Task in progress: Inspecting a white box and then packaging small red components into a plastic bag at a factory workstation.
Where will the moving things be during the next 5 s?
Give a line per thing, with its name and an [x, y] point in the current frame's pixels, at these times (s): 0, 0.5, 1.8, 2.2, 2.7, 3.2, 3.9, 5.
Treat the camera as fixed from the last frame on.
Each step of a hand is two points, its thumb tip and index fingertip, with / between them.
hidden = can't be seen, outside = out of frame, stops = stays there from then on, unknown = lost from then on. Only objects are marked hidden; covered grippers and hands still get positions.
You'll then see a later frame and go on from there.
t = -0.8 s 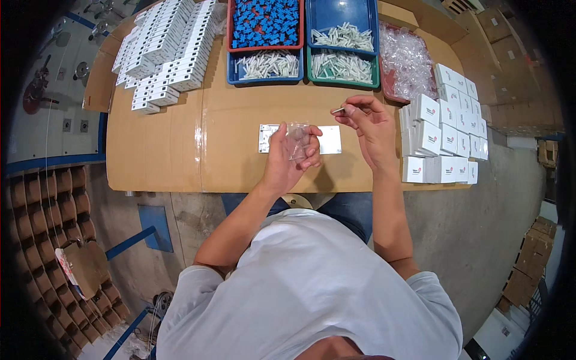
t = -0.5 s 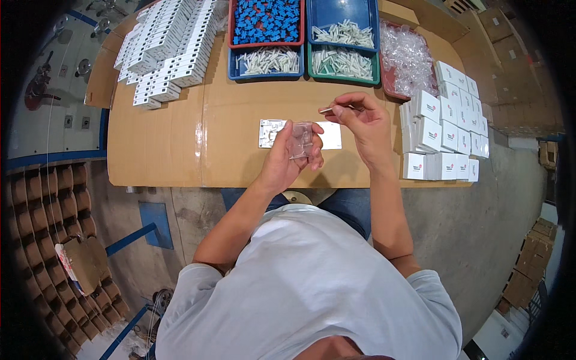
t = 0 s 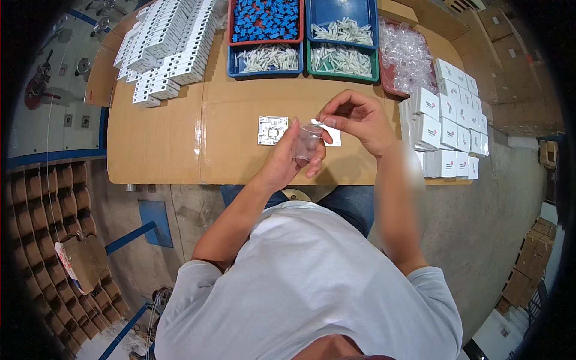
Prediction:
small clear plastic bag: [306, 144] [313, 151] [306, 138] [305, 136] [302, 136] [301, 137] [299, 159] [304, 161]
small metal screw: [318, 123] [320, 142] hidden hidden hidden hidden hidden hidden
left hand: [291, 116]/[328, 143] [301, 119]/[336, 148] [290, 111]/[321, 126] [295, 110]/[320, 137] [289, 116]/[317, 133] [290, 118]/[315, 132] [294, 140]/[305, 159] [303, 147]/[312, 165]
right hand: [328, 121]/[327, 109] [325, 136]/[315, 118] [320, 134]/[319, 131] [315, 129]/[318, 123] [319, 122]/[318, 118] [319, 116]/[319, 114] [333, 63]/[330, 60] [328, 42]/[321, 40]

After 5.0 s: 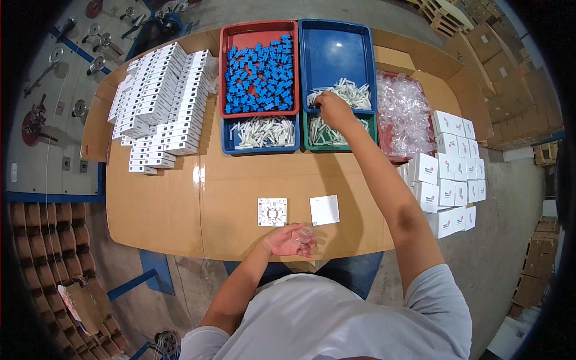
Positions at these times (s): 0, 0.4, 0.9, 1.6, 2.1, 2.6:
white plastic wall plug: hidden hidden [321, 93] [339, 95] [342, 164] [322, 213]
left hand: [302, 222]/[312, 240] [303, 221]/[313, 239] [303, 222]/[315, 238] [300, 215]/[315, 232] [296, 211]/[322, 224] [298, 208]/[331, 220]
right hand: [324, 105]/[317, 102] [322, 102]/[322, 101] [324, 100]/[325, 94] [343, 92]/[340, 91] [349, 166]/[347, 161] [334, 211]/[332, 203]

